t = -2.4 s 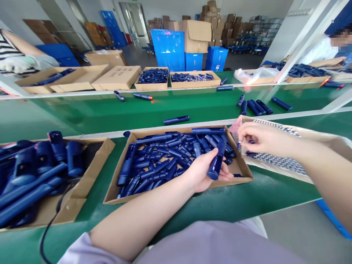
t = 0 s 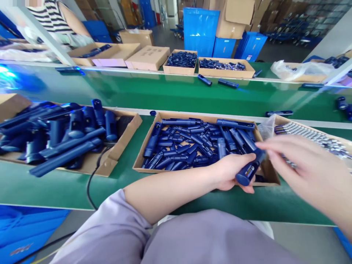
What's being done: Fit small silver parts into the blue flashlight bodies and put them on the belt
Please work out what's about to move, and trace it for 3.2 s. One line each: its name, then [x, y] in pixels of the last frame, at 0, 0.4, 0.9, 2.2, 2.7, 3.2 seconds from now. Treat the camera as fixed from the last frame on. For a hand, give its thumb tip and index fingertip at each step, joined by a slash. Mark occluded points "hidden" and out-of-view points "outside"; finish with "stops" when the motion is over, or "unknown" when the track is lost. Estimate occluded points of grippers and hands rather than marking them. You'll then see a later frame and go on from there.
blue flashlight body: [251, 168] [245, 174] [246, 157] [257, 151] [230, 113] [215, 91]
blue flashlight body: [235, 124] [235, 124] [235, 124] [235, 124] [235, 124] [245, 116]
left hand: [253, 155]/[259, 169] [254, 156]/[260, 171] [244, 149]/[254, 155] [261, 155]/[258, 162] [215, 106]/[214, 99] [245, 122]/[242, 118]
right hand: [263, 153]/[249, 147] [200, 142]/[202, 142] [260, 146]/[257, 140] [281, 190]/[288, 171] unknown

